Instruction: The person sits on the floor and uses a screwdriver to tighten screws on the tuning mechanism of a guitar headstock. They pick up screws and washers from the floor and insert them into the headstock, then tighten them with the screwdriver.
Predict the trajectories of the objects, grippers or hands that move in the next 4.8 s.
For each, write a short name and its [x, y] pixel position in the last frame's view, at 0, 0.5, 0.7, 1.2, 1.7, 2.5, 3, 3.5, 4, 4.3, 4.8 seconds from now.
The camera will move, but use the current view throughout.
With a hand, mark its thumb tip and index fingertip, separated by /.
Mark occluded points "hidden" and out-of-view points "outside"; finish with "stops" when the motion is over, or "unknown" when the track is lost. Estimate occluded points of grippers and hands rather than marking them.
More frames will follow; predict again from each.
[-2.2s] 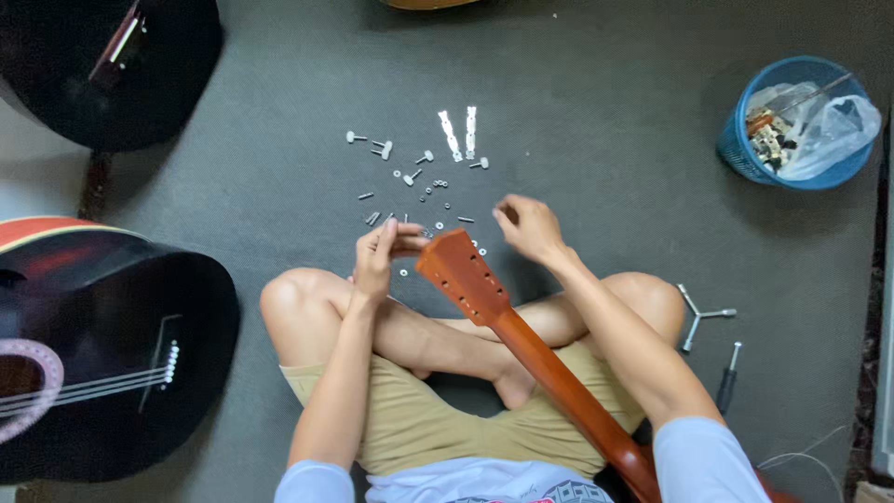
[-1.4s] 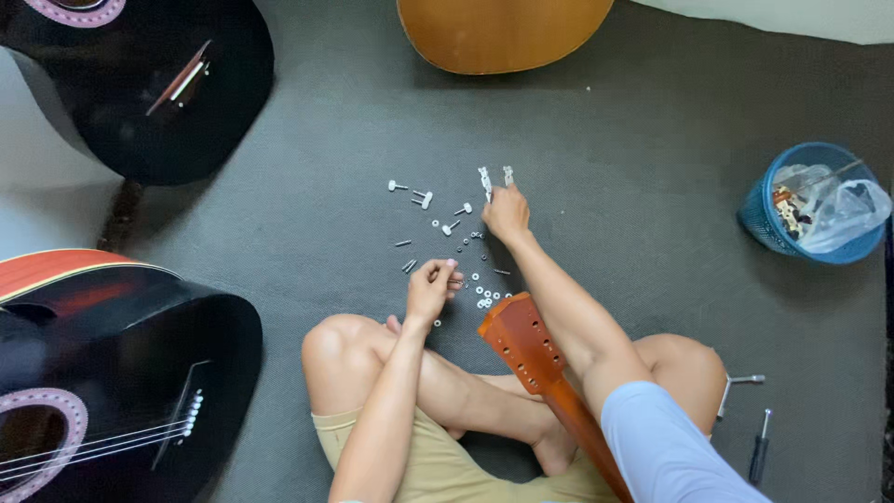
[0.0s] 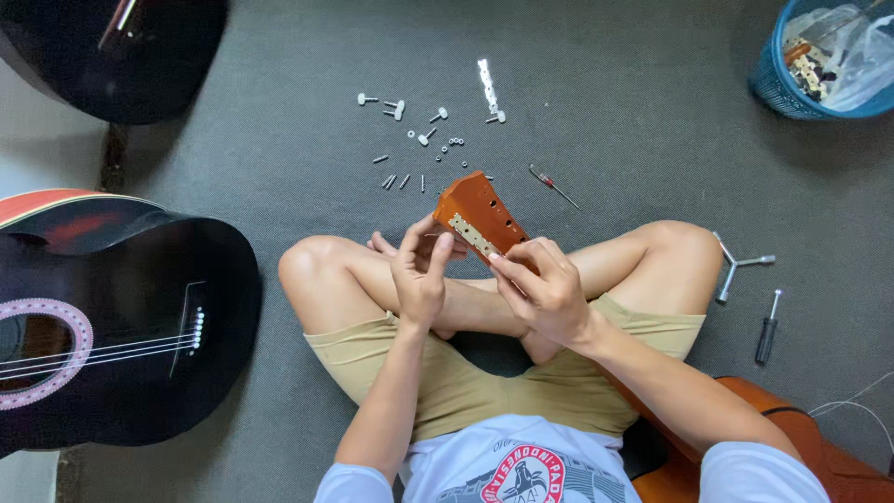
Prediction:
orange-brown acoustic guitar: [631, 395] [631, 398] [628, 399] [622, 393] [610, 361] [610, 359] stops
left hand: [446, 237]/[442, 214] [449, 230]/[444, 212] [449, 228]/[444, 213] [450, 228]/[444, 213] [450, 228]/[442, 214] [443, 228]/[441, 212] [391, 134]/[394, 136] [419, 150]/[421, 149] [432, 176]/[433, 174] [441, 196]/[435, 190] [439, 186]/[434, 184]
right hand: [498, 264]/[495, 264] [497, 264]/[488, 262] [495, 265]/[487, 261] [496, 265]/[490, 259] [541, 235]/[537, 225] [542, 231]/[536, 223] [646, 165]/[643, 163] [626, 169]/[626, 166] [626, 168]/[624, 167] [626, 170]/[625, 168] [608, 179]/[609, 177]

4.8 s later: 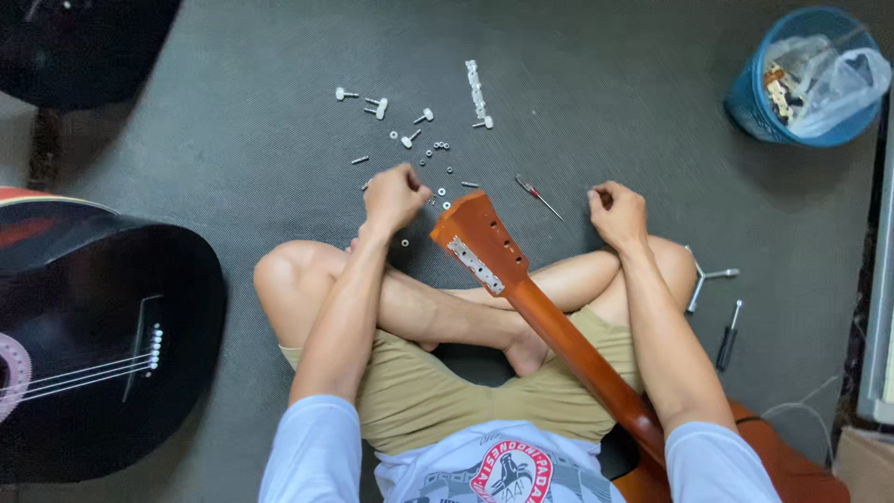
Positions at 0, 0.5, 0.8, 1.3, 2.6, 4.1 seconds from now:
small red-handled screwdriver: [538, 197] [538, 197] [519, 184] [586, 205] [516, 329] [482, 261]
left hand: [423, 194]/[417, 191] [415, 190]/[415, 182] [418, 188]/[414, 180] [351, 309]/[351, 300] [466, 314]/[471, 313] [474, 272]/[439, 235]
right hand: [592, 192]/[592, 189] [577, 215]/[579, 210] [520, 194]/[528, 174] [624, 220]/[602, 201] [555, 362]/[526, 346] [526, 296]/[473, 269]

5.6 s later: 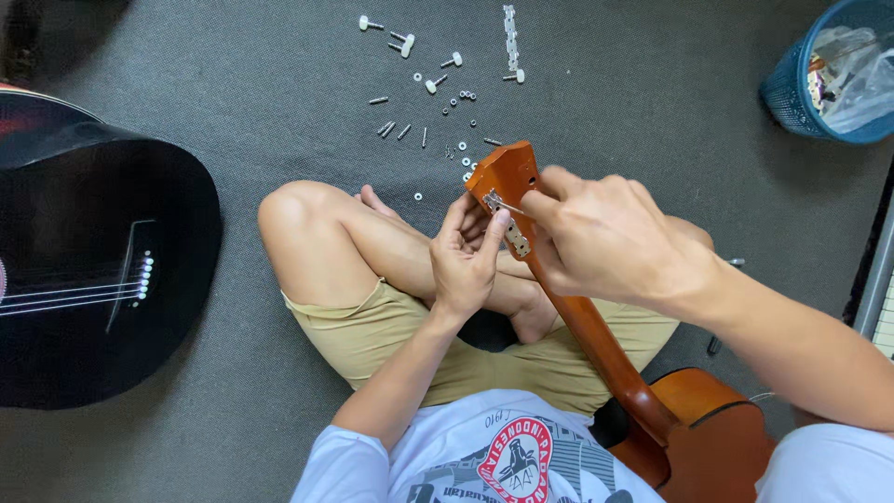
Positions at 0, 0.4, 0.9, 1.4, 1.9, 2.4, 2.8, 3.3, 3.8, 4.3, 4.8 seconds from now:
orange-brown acoustic guitar: [603, 355] [603, 361] [603, 367] [617, 373] [630, 374] stops
small red-handled screwdriver: [522, 212] [512, 212] [515, 211] [527, 216] [543, 224] [541, 231] [537, 228] stops
left hand: [503, 214]/[488, 187] [503, 215]/[487, 186] [501, 216]/[483, 187] [502, 206]/[501, 200] [494, 201]/[493, 191] [498, 216]/[471, 180] [496, 214]/[470, 181] [496, 214]/[472, 181] [501, 225]/[483, 195] stops
right hand: [549, 237]/[537, 221] [553, 240]/[540, 238] [557, 225]/[548, 226] [546, 221]/[544, 218] [578, 263]/[557, 234] [555, 258]/[552, 237] [558, 239]/[554, 230] [539, 241]/[560, 243] [537, 236]/[572, 245] [534, 244]/[545, 231] [552, 241]/[553, 239]

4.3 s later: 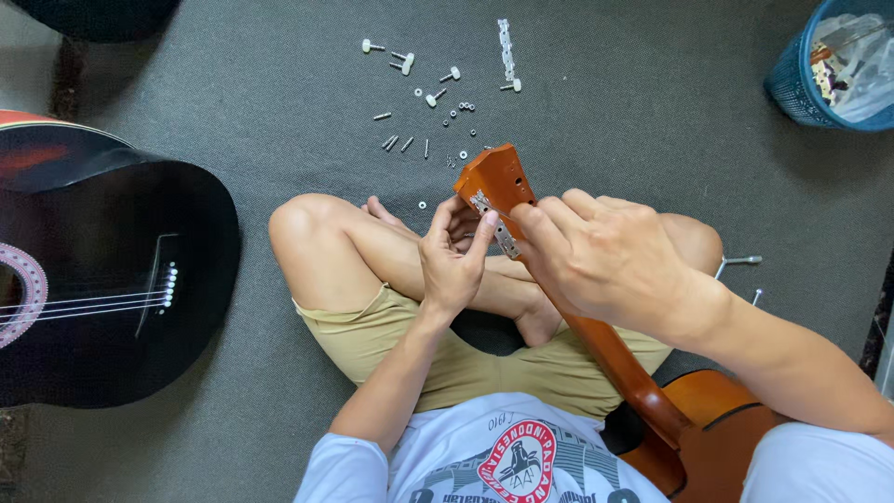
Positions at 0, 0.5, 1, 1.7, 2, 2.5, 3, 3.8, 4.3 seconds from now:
right hand: [516, 235]/[526, 222] [533, 231]/[533, 229] [529, 231]/[542, 240] [523, 243]/[532, 220] [514, 239]/[552, 245] [519, 241]/[534, 227] [528, 241]/[534, 223] [523, 235]/[530, 226] [536, 237]/[523, 223]

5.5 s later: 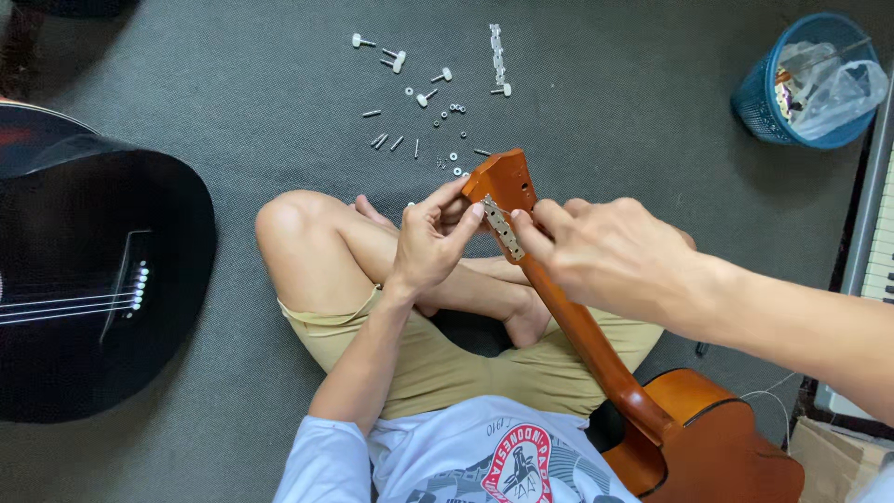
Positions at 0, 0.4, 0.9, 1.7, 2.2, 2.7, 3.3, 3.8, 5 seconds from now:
small red-handled screwdriver: [513, 215] [507, 212] [513, 219] [502, 211] [518, 200] [612, 220] [635, 187] [628, 182] [612, 301]
left hand: [479, 208]/[479, 178] [483, 209]/[484, 178] [483, 211]/[486, 183] [481, 206]/[484, 185] [491, 207]/[492, 179] [528, 256]/[493, 219] [433, 144]/[432, 141] [442, 154]/[441, 149] [506, 283]/[499, 265]
right hand: [560, 246]/[542, 237] [552, 245]/[529, 229] [558, 252]/[541, 244] [522, 238]/[534, 238] [554, 218]/[530, 213] [594, 238]/[593, 218] [629, 199]/[623, 189] [621, 195]/[616, 185] [633, 313]/[620, 308]

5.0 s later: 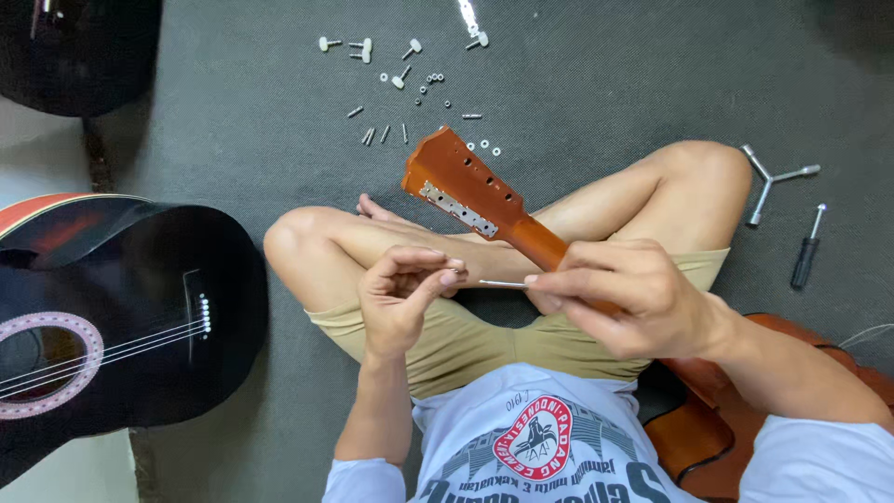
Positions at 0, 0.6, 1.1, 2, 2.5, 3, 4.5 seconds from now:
orange-brown acoustic guitar: [609, 306] [609, 306] [609, 306] [609, 306] [596, 298] [592, 295] [599, 307]
small red-handled screwdriver: [528, 285] [515, 304] [513, 307] [546, 274] [547, 263] [548, 262] [513, 257]
tiny metal screw: [462, 274] [473, 295] [472, 299] [496, 263] [509, 245] [511, 243] [486, 241]
left hand: [452, 274]/[440, 257] [471, 304]/[456, 278] [472, 306]/[461, 282] [440, 251]/[437, 242] [479, 224]/[458, 200] [467, 224]/[456, 206] [477, 225]/[462, 207]
right hand: [554, 293]/[537, 292] [546, 313]/[523, 311] [548, 313]/[525, 316] [561, 286]/[552, 281] [566, 272]/[553, 270] [567, 269]/[552, 267] [532, 283]/[535, 279]

